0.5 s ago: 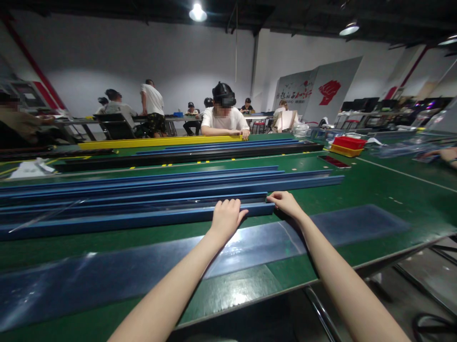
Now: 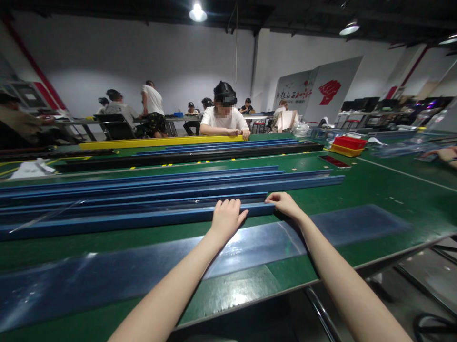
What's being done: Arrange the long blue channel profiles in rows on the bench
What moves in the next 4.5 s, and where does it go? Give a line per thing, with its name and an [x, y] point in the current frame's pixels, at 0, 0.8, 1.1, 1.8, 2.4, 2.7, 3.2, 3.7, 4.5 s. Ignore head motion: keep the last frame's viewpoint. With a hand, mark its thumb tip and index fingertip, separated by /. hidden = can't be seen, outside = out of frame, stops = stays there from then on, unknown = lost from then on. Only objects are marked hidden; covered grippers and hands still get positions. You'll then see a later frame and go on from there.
left hand: [247, 211]/[239, 209] [234, 212]/[232, 211] [231, 213]/[225, 211] [232, 213]/[225, 211] [232, 213]/[225, 212] [231, 213]/[225, 211] [227, 213]/[221, 211] stops
right hand: [267, 202]/[266, 205] [266, 202]/[265, 205] [267, 201]/[266, 205] [266, 201]/[266, 205] [266, 201]/[266, 205] [266, 201]/[265, 205] [266, 201]/[266, 204] [267, 200]/[267, 204] [270, 190]/[272, 201]

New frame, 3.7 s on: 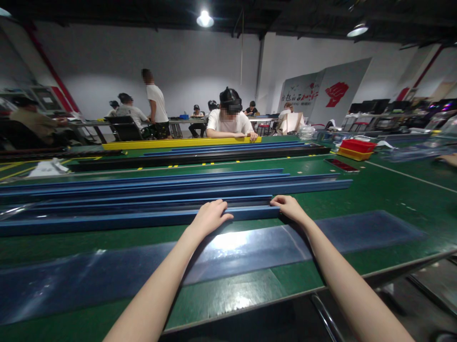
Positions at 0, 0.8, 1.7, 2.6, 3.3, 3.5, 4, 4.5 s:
long blue channel profile: [139, 217] [138, 217] [127, 220] [144, 218] stops
left hand: [231, 216]/[225, 215] [232, 216]/[227, 215] [220, 218]/[212, 215] [224, 218]/[223, 210] stops
right hand: [272, 203]/[271, 207] [275, 193]/[277, 204] [232, 199]/[236, 207] [266, 191]/[268, 201] [255, 193]/[257, 204] [251, 199]/[254, 208] [242, 214]/[248, 210] [244, 213]/[246, 210]

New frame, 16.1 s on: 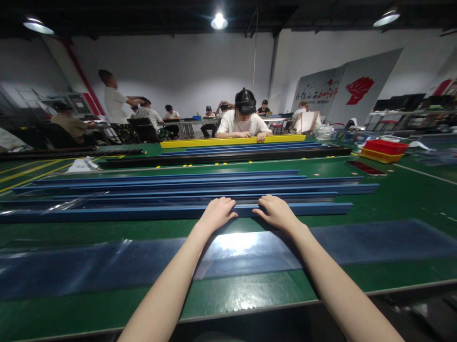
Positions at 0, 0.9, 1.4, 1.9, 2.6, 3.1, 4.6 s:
right hand: [255, 210]/[260, 209] [263, 208]/[270, 210] [263, 208]/[264, 207] [254, 213]/[254, 208] [257, 209]/[257, 206] stops

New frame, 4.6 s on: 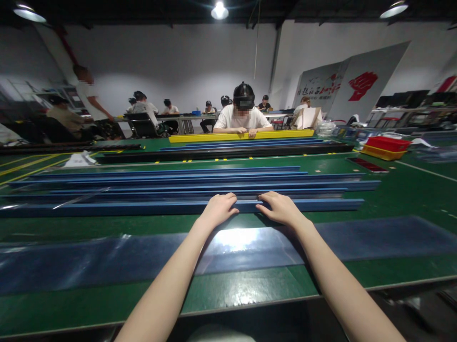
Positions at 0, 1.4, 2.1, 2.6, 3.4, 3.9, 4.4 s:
right hand: [258, 206]/[258, 202] [258, 206]/[260, 204] [258, 206]/[264, 205] [254, 207]/[257, 205] [265, 204]/[268, 206] [264, 206]/[266, 206] [253, 205]/[259, 207]

